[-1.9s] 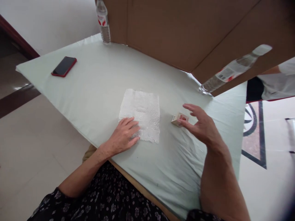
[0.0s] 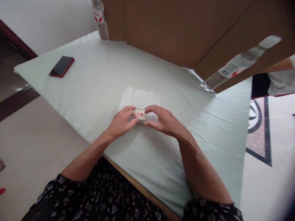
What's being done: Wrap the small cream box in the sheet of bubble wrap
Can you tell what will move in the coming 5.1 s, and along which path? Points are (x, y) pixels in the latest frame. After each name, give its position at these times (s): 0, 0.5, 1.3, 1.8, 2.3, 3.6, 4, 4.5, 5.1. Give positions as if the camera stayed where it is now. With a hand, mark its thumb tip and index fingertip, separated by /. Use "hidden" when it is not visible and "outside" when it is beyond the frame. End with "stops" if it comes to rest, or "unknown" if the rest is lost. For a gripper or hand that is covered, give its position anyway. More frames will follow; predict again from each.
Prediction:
left hand: (135, 119)/(136, 120) (137, 114)/(136, 117) (138, 115)/(135, 117) (139, 114)/(136, 115) (127, 118)/(129, 108) (130, 117)/(127, 117) (132, 115)/(129, 115) (136, 112)/(133, 114) (137, 119)/(139, 121)
right hand: (143, 122)/(143, 115) (143, 116)/(146, 117) (142, 115)/(145, 116) (144, 121)/(137, 120) (140, 122)/(136, 119) (136, 119)/(135, 119) (136, 120)/(133, 113) (137, 122)/(135, 107) (148, 118)/(140, 108)

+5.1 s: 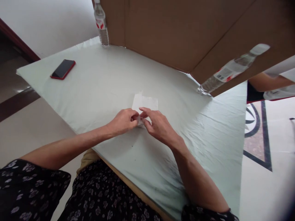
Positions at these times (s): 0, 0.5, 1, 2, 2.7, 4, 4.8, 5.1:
sheet of bubble wrap: (144, 108) (146, 112) (144, 109) (140, 109) (141, 110) (141, 125) (139, 120) (139, 119)
left hand: (136, 121)/(138, 122) (137, 122)/(138, 122) (139, 122)/(139, 122) (139, 120)/(141, 116) (139, 120)/(146, 117) (133, 128)/(138, 120) (138, 115)/(134, 119) (139, 122)/(138, 107)
right hand: (146, 119)/(139, 110) (155, 121)/(160, 114) (147, 116)/(153, 104) (146, 119)/(139, 107) (141, 105)/(145, 105) (141, 130)/(137, 121) (137, 124)/(138, 112) (139, 122)/(140, 111)

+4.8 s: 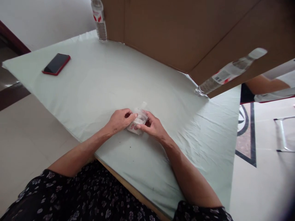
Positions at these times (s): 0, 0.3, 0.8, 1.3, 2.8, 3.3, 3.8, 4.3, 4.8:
small cream box: (136, 126) (137, 126) (137, 124) (137, 124) (132, 124) (134, 122) stops
sheet of bubble wrap: (138, 121) (138, 119) (138, 119) (137, 119) (132, 124) (134, 122) stops
left hand: (136, 115)/(133, 120) (137, 123)/(136, 106) (137, 119)/(136, 107) (136, 120)/(135, 107) (131, 120)/(135, 117) (131, 119)/(135, 117) (131, 118)/(135, 116) (125, 110)/(127, 106) (129, 115)/(131, 110)
right hand: (136, 125)/(137, 112) (137, 123)/(138, 111) (139, 120)/(142, 108) (138, 121)/(141, 108) (136, 122)/(134, 123) (140, 128)/(136, 125) (134, 126)/(136, 110) (153, 114)/(151, 106) (134, 128)/(140, 109)

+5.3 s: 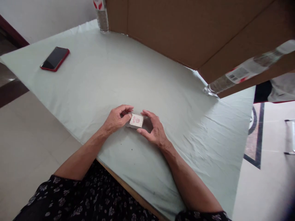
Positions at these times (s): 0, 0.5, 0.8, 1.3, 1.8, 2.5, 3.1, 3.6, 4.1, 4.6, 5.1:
small cream box: (136, 121) (134, 120) (133, 120) (136, 124) (133, 130) (134, 128) (134, 128) (134, 128) (134, 128) (150, 120) (183, 123)
sheet of bubble wrap: (136, 121) (135, 120) (135, 120) (138, 120) (141, 118) (141, 117) (145, 113) (141, 111) (138, 118) stops
left hand: (131, 115)/(133, 109) (130, 115)/(133, 109) (131, 116)/(134, 110) (138, 124)/(137, 106) (139, 122)/(140, 110) (128, 108)/(132, 107) (125, 109)/(124, 112) (127, 109)/(126, 102) (122, 134)/(120, 126) (131, 135)/(132, 112) (135, 133)/(135, 116)
right hand: (137, 129)/(142, 111) (141, 122)/(137, 120) (138, 120)/(134, 122) (145, 108)/(142, 111) (152, 84)/(150, 88) (152, 108)/(151, 113) (159, 106)/(158, 109) (149, 116)/(150, 109) (147, 146)/(143, 142) (150, 123)/(152, 111) (160, 124)/(160, 114)

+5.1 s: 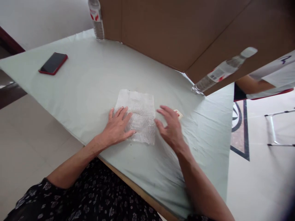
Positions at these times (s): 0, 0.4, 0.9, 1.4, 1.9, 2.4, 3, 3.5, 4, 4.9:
small cream box: (177, 115) (177, 115) (177, 115) (172, 117) (138, 114) (136, 116) (136, 116) (137, 115) (137, 115) (137, 119)
sheet of bubble wrap: (136, 116) (136, 116) (136, 116) (136, 116) (136, 116) (136, 116) (136, 116) (136, 107) (137, 106) (137, 109)
left hand: (134, 130)/(132, 114) (131, 125)/(130, 110) (127, 121)/(126, 111) (126, 125)/(127, 113) (126, 127)/(127, 112) (126, 128)/(127, 112) (124, 139)/(130, 129) (130, 118)/(132, 113) (135, 113)/(134, 115) (135, 115)/(134, 116)
right hand: (156, 119)/(156, 110) (140, 115)/(141, 106) (144, 113)/(145, 106) (165, 117)/(171, 105) (137, 119)/(134, 107) (138, 121)/(135, 109) (141, 137)/(141, 127) (144, 117)/(143, 118) (141, 114)/(143, 117) (141, 116)/(143, 118)

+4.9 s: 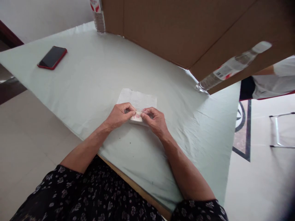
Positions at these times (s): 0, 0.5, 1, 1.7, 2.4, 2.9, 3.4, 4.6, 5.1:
sheet of bubble wrap: (137, 106) (137, 105) (136, 106) (136, 106) (139, 105) (144, 105) (145, 110) (144, 108) (139, 104)
left hand: (135, 112)/(134, 114) (134, 111)/(133, 113) (118, 112)/(120, 107) (121, 110)/(116, 104) (128, 110)/(124, 110) (132, 116)/(137, 116) (135, 117)/(137, 120) (135, 116)/(137, 117) (137, 116)/(140, 113)
right hand: (142, 114)/(144, 115) (136, 119)/(132, 118) (133, 118)/(131, 115) (131, 118)/(131, 117) (132, 117)/(131, 117) (140, 119)/(134, 115) (161, 118)/(160, 114) (146, 114)/(154, 103) (139, 113)/(142, 102)

